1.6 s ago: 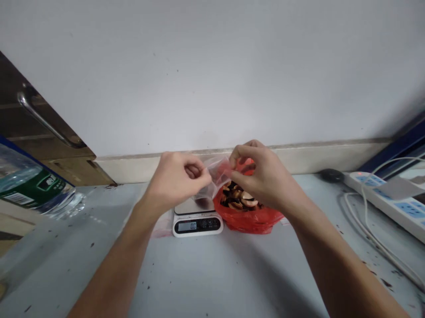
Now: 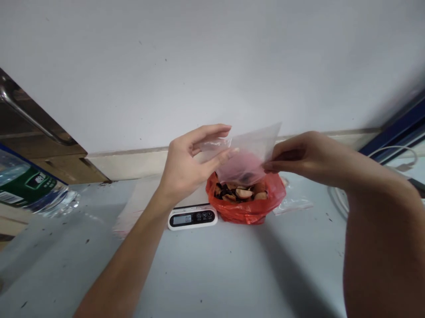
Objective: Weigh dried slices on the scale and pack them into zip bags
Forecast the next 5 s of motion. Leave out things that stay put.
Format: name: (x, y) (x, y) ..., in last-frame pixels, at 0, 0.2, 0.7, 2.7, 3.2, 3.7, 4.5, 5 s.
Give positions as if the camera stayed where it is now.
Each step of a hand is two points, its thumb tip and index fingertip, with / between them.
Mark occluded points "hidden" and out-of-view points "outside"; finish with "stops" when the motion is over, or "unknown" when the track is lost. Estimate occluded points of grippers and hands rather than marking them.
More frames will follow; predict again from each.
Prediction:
clear zip bag: (242, 155) (243, 151) (217, 158) hidden hidden hidden hidden hidden
clear zip bag: (294, 198) (294, 198) (294, 198) hidden (308, 143) (228, 187) (199, 184) (205, 171)
left hand: (242, 151)/(233, 133) (229, 142)/(226, 142) (200, 135)/(194, 140) (226, 204)/(233, 191) (235, 166)/(234, 161) (203, 165)/(201, 162) (207, 190)/(202, 202) (193, 169)/(196, 177)
right hand: (261, 167)/(268, 174) (258, 161)/(264, 167) (242, 163)/(247, 161) unknown

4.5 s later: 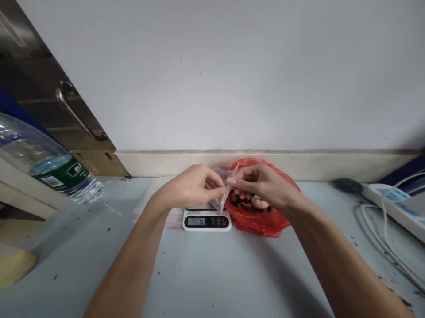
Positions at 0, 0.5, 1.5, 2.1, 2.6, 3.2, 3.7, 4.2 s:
clear zip bag: (222, 188) (229, 176) (241, 166) (245, 146) (146, 168) (158, 201) (163, 202) (162, 203)
left hand: (228, 195)/(223, 206) (216, 173)/(218, 181) (227, 143)/(225, 145) (203, 129)/(194, 128) (136, 159)/(132, 166) (164, 196)/(170, 183) (166, 209)/(174, 182) (169, 193)/(174, 176)
right hand: (221, 189)/(235, 194) (239, 176)/(242, 180) (289, 189)/(293, 202) (259, 166)/(262, 171) (164, 173)/(163, 179) (168, 215)/(170, 225) (172, 220)/(167, 227) (228, 195)/(225, 207)

